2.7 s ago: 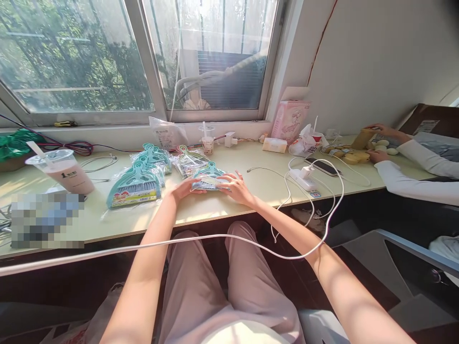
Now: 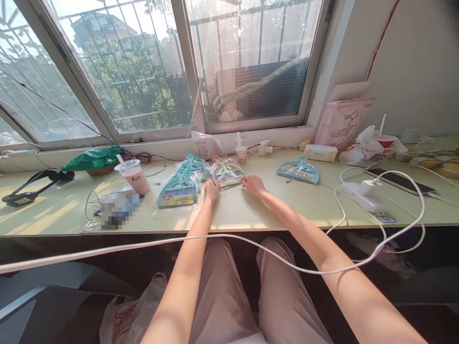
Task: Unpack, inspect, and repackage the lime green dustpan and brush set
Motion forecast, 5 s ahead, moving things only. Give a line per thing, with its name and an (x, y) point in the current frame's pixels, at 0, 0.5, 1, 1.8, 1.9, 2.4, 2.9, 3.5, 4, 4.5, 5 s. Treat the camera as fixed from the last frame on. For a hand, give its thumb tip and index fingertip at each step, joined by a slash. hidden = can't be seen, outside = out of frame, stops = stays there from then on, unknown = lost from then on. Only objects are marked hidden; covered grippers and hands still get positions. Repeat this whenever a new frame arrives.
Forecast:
lime green dustpan: (227, 173) (226, 171) (235, 169) (230, 169) (227, 166) (229, 168) (231, 170) (251, 160) (233, 169) (232, 173) (236, 172)
lime green hand brush: (227, 173) (226, 171) (235, 170) (231, 170) (229, 167) (231, 169) (233, 171) (251, 162) (236, 170) (234, 175) (239, 171)
colorful paper label card: (229, 179) (229, 178) (241, 176) (242, 178) (248, 176) (279, 179) stops
clear plastic bag: (227, 171) (226, 169) (235, 169) (229, 164) (227, 161) (229, 162) (229, 164) (212, 153) (205, 171) stops
left hand: (220, 182)/(215, 182) (215, 173)/(212, 174) (230, 189)/(231, 178) (224, 175)/(229, 174) (221, 173)/(226, 173) (224, 174)/(228, 176) (222, 173)/(231, 174) (205, 168)/(212, 166) (221, 171)/(227, 168) unknown
right hand: (242, 181)/(242, 184) (235, 178)/(240, 183) (245, 173)/(254, 173) (243, 174)/(243, 174) (251, 169)/(250, 170) (254, 167)/(254, 167) (241, 174)/(243, 174) (255, 168)/(256, 171) (243, 172)/(246, 175) (239, 173)/(243, 165) (235, 175)/(235, 175)

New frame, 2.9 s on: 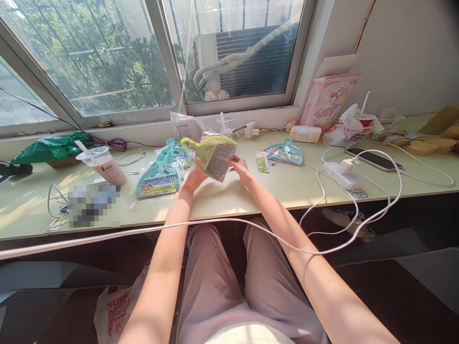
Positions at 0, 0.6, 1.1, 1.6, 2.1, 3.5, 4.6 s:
lime green dustpan: (213, 155) (234, 144) (215, 154) (214, 159) (218, 157) (187, 156) (217, 160)
lime green hand brush: (215, 156) (235, 146) (218, 155) (216, 160) (221, 156) (223, 163) (222, 158)
clear plastic bag: (209, 148) (189, 136) (179, 158) stops
left hand: (203, 158)/(213, 159) (184, 153)/(193, 152) (202, 157)/(209, 153) unknown
right hand: (224, 159)/(226, 159) (239, 152)/(240, 155) (226, 157)/(229, 160) (222, 158)/(226, 149) (218, 160)/(217, 160) (223, 158)/(224, 160) (219, 156)/(219, 162)

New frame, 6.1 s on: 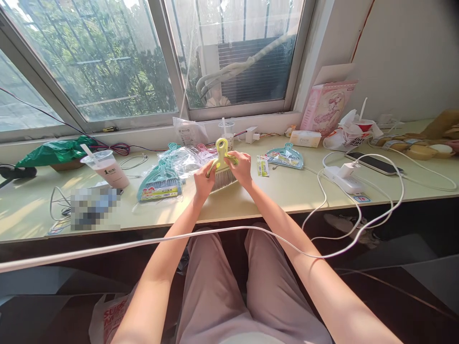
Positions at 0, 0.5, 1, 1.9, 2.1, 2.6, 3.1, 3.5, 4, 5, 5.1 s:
lime green dustpan: (223, 170) (208, 163) (217, 161) (215, 169) (219, 167) (222, 170) (217, 162) (224, 164) (230, 159) (227, 167) (227, 167)
lime green hand brush: (223, 167) (209, 164) (218, 162) (215, 171) (219, 167) (222, 170) (217, 162) (224, 162) (231, 159) (227, 165) (227, 165)
colorful paper label card: (263, 166) (263, 166) (263, 166) (227, 168) (223, 176) (225, 179) (223, 168) (229, 167) (236, 162) (232, 167) (232, 167)
left hand: (217, 166)/(217, 162) (193, 162)/(193, 161) (207, 164)/(208, 162) (204, 165)/(207, 164) (209, 166)/(212, 166) (223, 175)/(220, 170) (217, 171)/(211, 162) (204, 162)/(203, 161) (213, 175)/(213, 173) (198, 168)/(197, 164) (200, 165)/(197, 161)
right hand: (222, 156)/(224, 159) (228, 155)/(227, 158) (223, 165)/(223, 165) (228, 162)/(228, 162) (225, 172)/(225, 173) (228, 171)/(225, 172) (224, 165)/(229, 163) (229, 167)/(234, 163) (237, 164)/(242, 159) (236, 170)/(236, 163) (235, 170)/(236, 163)

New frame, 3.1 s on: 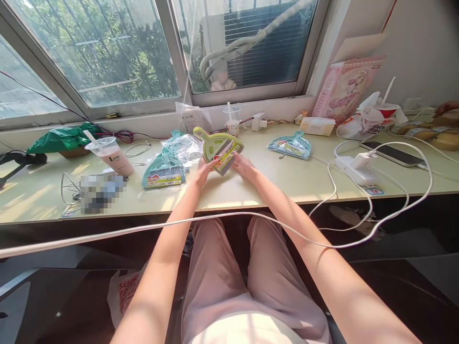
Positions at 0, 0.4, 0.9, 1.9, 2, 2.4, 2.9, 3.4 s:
lime green dustpan: (220, 150) (227, 152) (235, 147) (230, 155) (230, 155) (230, 153) (226, 147) (235, 140)
lime green hand brush: (221, 150) (228, 150) (235, 147) (231, 153) (231, 153) (230, 151) (227, 148) (236, 140)
colorful paper label card: (227, 156) (233, 155) (240, 150) (236, 155) (236, 155) (235, 153) (232, 150) (241, 147)
clear plastic bag: (187, 150) (187, 150) (187, 150) (190, 149) (193, 147) (201, 142) (220, 127) (241, 123)
left hand: (220, 159)/(215, 150) (207, 149)/(206, 148) (216, 163)/(216, 161) (201, 155)/(200, 151) (203, 153)/(200, 149) (206, 154)/(209, 149) (212, 151)/(201, 139) (228, 157)/(232, 158)
right hand: (228, 153)/(233, 150) (233, 155)/(238, 151) (242, 152)/(246, 147) (240, 158)/(241, 151) (239, 158)/(241, 151) (237, 156)/(240, 148) (231, 152)/(238, 146) (239, 149)/(247, 145)

